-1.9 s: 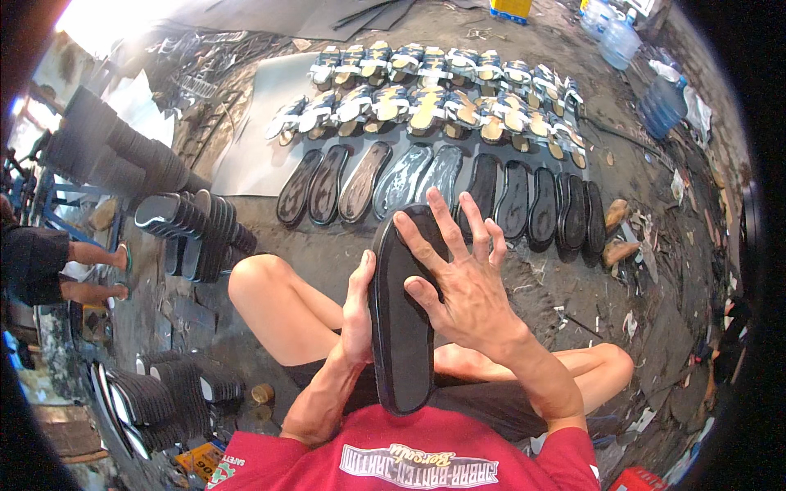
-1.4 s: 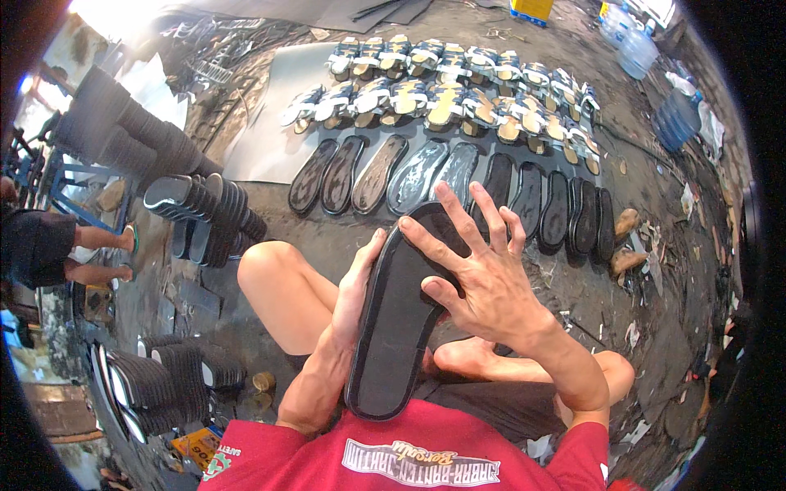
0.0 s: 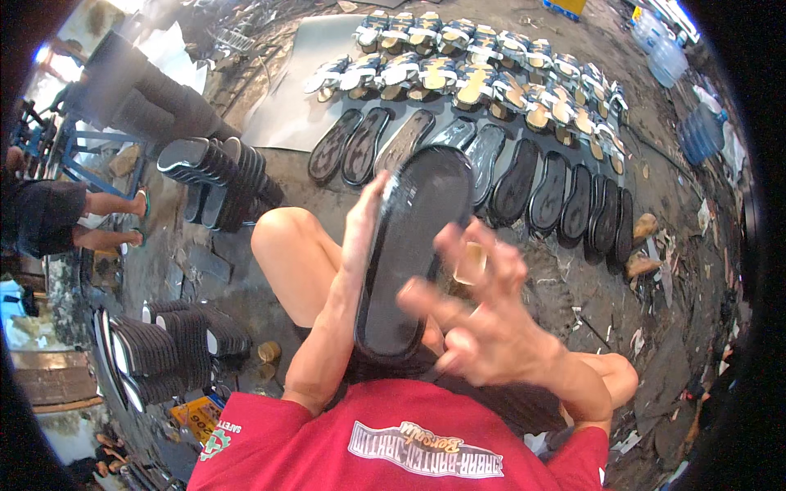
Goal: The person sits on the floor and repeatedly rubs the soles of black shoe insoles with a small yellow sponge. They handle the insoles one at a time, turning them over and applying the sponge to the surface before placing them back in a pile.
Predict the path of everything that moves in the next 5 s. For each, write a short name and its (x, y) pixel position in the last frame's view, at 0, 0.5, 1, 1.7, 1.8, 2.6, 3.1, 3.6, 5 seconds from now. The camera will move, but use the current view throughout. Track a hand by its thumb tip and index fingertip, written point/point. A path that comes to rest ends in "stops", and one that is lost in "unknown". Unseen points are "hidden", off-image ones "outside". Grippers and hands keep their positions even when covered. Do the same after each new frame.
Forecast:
black shoe insole: (409, 252) (386, 248) (414, 234) (437, 254) (438, 251) (439, 254) (448, 266) (451, 249) (402, 308)
left hand: (380, 175)/(442, 184) (343, 214)/(395, 208) (377, 216)/(426, 215) (404, 222)/(438, 220) (410, 217)/(438, 218) (403, 227)/(432, 215) (419, 238)/(445, 225) (378, 241)/(429, 195) (396, 208)/(450, 205)
right hand: (435, 339)/(417, 276) (461, 268)/(469, 259) (533, 232)/(482, 223) (458, 275)/(453, 220) (447, 281)/(441, 226) (425, 310)/(409, 266) (427, 327)/(399, 301) (437, 292)/(472, 191) (442, 269)/(427, 218)

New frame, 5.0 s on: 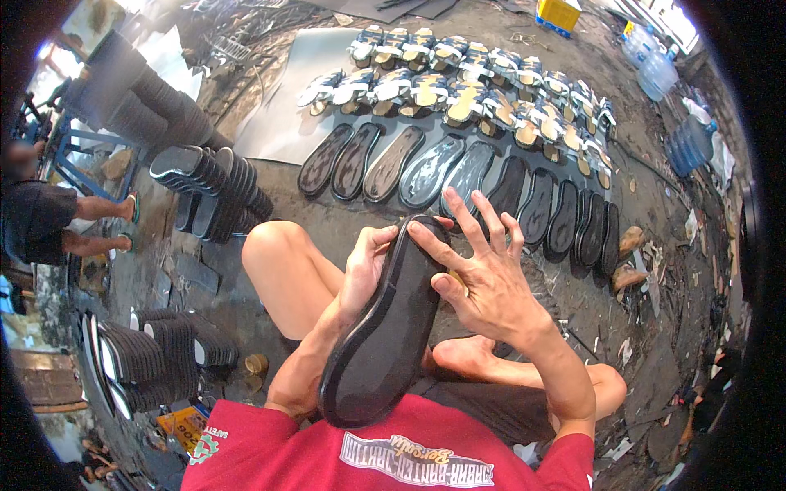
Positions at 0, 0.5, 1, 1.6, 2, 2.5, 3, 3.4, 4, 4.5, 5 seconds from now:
black shoe insole: (391, 322) (384, 320) (373, 266) (371, 259) (422, 267) (421, 272) (416, 277) (418, 276) (420, 275) (430, 285) (442, 291)
left hand: (386, 224)/(438, 222) (385, 218)/(429, 219) (340, 212)/(400, 219) (348, 236)/(394, 226) (395, 242)/(436, 246) (394, 245)/(443, 246) (399, 244)/(440, 246) (394, 245)/(427, 244) (398, 242)/(431, 240) (409, 257)/(436, 247) (428, 269)/(459, 256)
right hand: (430, 284)/(416, 235) (422, 309)/(400, 263) (479, 252)/(476, 232) (468, 280)/(463, 281) (495, 281)/(453, 244) (460, 284)/(462, 230) (446, 291)/(439, 242) (438, 302)/(430, 253) (422, 323)/(407, 276) (417, 349)/(394, 311) (437, 372)/(401, 352)

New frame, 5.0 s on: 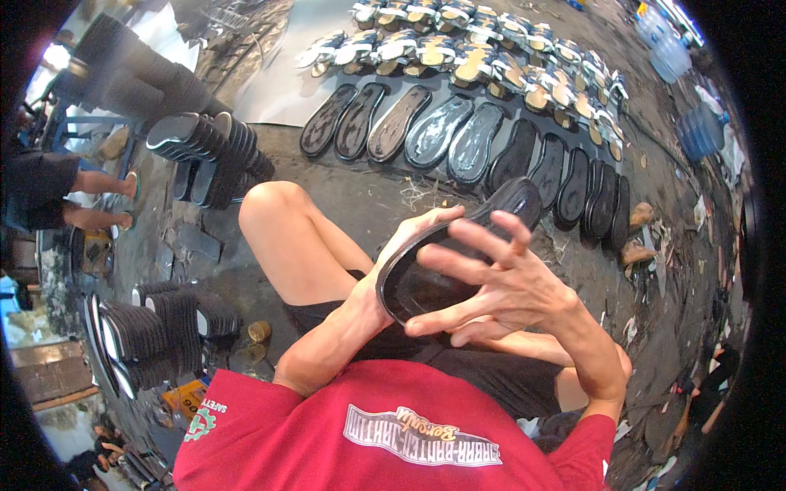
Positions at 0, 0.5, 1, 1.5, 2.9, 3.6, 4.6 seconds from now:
black shoe insole: (448, 254) (426, 228) (412, 228) (404, 221) (581, 185) stops
black shoe insole: hidden hidden hidden hidden hidden (214, 211) (435, 223)
left hand: (436, 228)/(469, 215) (406, 193)/(446, 198) (395, 207)/(433, 207) (387, 201)/(424, 199) (248, 224)/(241, 224) (243, 235)/(232, 233) (380, 211)/(440, 179)
right hand: (445, 339)/(407, 316) (452, 275)/(448, 230) (459, 245)/(454, 206) (427, 295)/(437, 235) (484, 240)/(497, 217) (468, 248)/(467, 257) (472, 216)/(474, 145)

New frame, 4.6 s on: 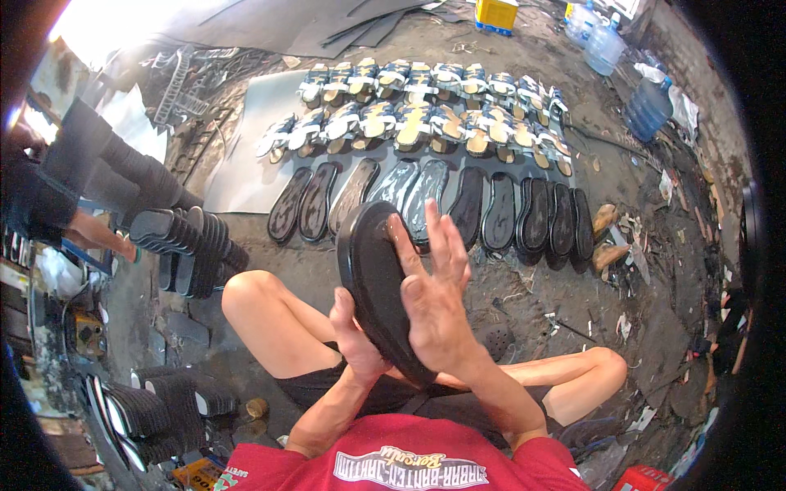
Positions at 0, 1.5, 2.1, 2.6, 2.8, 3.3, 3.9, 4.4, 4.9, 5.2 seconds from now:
black shoe insole: (383, 292) (383, 322) (375, 332) (372, 329) (371, 325) (374, 316) (370, 304) (410, 288) (332, 302) (333, 306)
left hand: (333, 291)/(383, 252) (338, 261)/(395, 253) (344, 259)/(395, 258) (341, 258)/(383, 249) (338, 257)/(373, 246) (340, 243)/(376, 238) (347, 238)/(392, 238) (339, 279)/(371, 253) (250, 275)/(286, 238) (252, 272)/(292, 246)
right hand: (403, 284)/(400, 220) (395, 292)/(379, 242) (391, 318)/(370, 273) (384, 344)/(360, 303) (383, 351)/(357, 312) (381, 373)/(348, 337) (392, 396)/(349, 358) (412, 324)/(409, 211) (421, 302)/(433, 279) (417, 314)/(431, 301)

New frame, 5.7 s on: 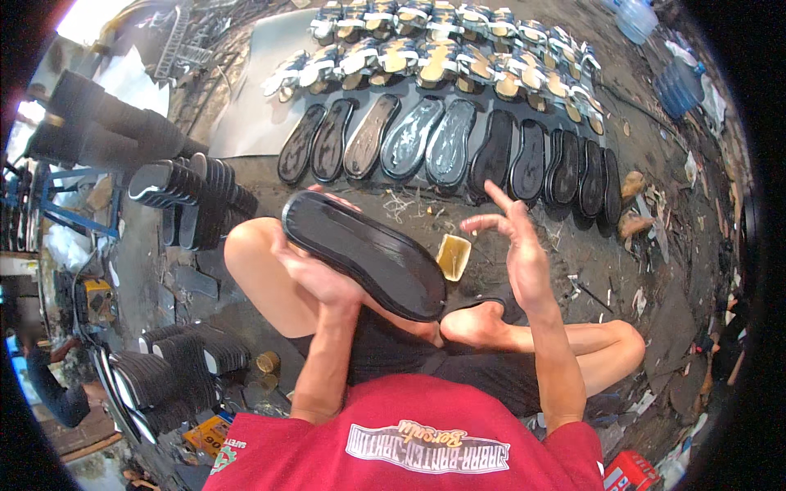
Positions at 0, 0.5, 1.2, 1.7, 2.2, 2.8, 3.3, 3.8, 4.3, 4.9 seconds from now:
black shoe insole: (365, 255) (380, 259) (386, 254) (393, 250) (411, 283) (374, 306) (359, 298) (360, 291) (383, 210) (356, 210)
left hand: (274, 227)/(315, 187) (310, 311)/(328, 223) (313, 283)/(345, 208) (321, 239)/(373, 198) (334, 211)/(392, 190) (359, 184)/(420, 193) (367, 175)/(426, 186) (357, 174)/(401, 176) (338, 195)/(395, 171) (324, 206)/(363, 181)
right hand: (511, 211)/(481, 192) (380, 314)/(382, 235) (374, 301)/(373, 224) (384, 279)/(375, 212) (400, 257)/(381, 199) (413, 251)/(391, 201) (411, 258)/(386, 208) (397, 304)/(360, 262) (461, 251)/(479, 170) (441, 261)/(449, 257)

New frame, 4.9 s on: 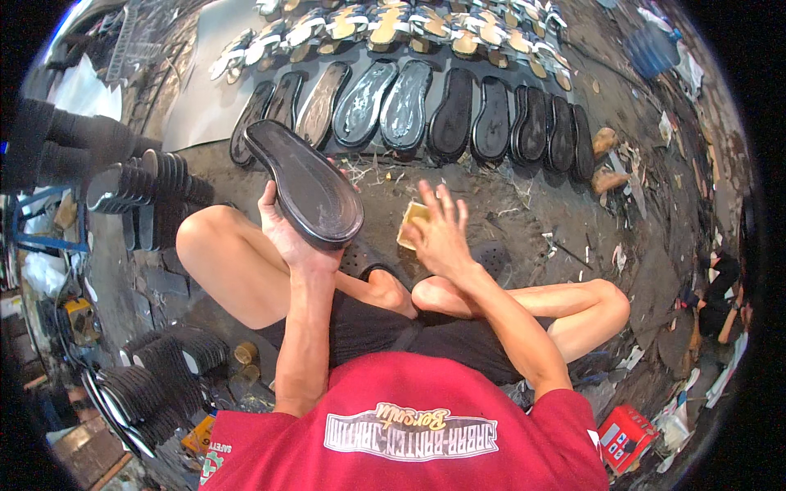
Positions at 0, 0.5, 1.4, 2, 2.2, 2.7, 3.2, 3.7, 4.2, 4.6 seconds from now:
black shoe insole: (306, 184) (349, 181) (377, 209) (372, 207) (372, 206) (371, 205) (381, 215) (352, 197) (351, 201) (355, 175)
left hand: (271, 184)/(311, 152) (301, 170)/(371, 149) (334, 185)/(388, 174) (327, 185)/(373, 174) (327, 185)/(372, 174) (324, 188)/(361, 168) (336, 193)/(369, 172) (311, 180)/(349, 170) (314, 193)/(359, 176) (317, 163)/(391, 150)
right hand: (407, 228)/(415, 222) (513, 150)/(453, 133) (408, 194)/(390, 139) (395, 228)/(373, 176) (391, 237)/(367, 185) (374, 277)/(342, 226) (377, 298)/(330, 283) (387, 249)/(364, 209) (374, 285)/(351, 247) (550, 174)/(533, 143)

